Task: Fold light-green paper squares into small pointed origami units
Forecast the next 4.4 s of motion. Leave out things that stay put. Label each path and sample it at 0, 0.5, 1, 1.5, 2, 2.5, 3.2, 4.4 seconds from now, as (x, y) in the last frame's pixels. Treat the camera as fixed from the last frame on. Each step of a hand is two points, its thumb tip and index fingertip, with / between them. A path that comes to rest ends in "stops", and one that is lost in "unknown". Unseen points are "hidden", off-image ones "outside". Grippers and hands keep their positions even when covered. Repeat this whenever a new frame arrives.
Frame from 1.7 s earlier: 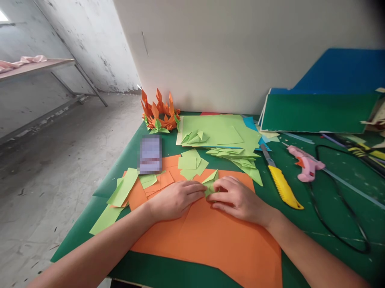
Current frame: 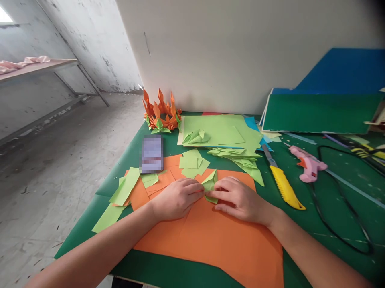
light-green folded origami piece: (211, 185) (210, 185) (210, 185) (210, 186) (209, 183) (209, 183) (209, 182) (218, 197)
left hand: (198, 196)/(207, 196) (197, 196)/(205, 196) (198, 198)/(206, 199) (194, 195)/(204, 195) (198, 196)/(207, 198) (199, 199)/(208, 200) (199, 200)/(209, 203) (204, 202)/(207, 203)
right hand: (216, 206)/(208, 196) (216, 206)/(208, 199) (215, 204)/(208, 196) (216, 206)/(210, 197) (214, 192)/(216, 196) (213, 190)/(215, 193) (213, 190)/(217, 191) (219, 186)/(212, 182)

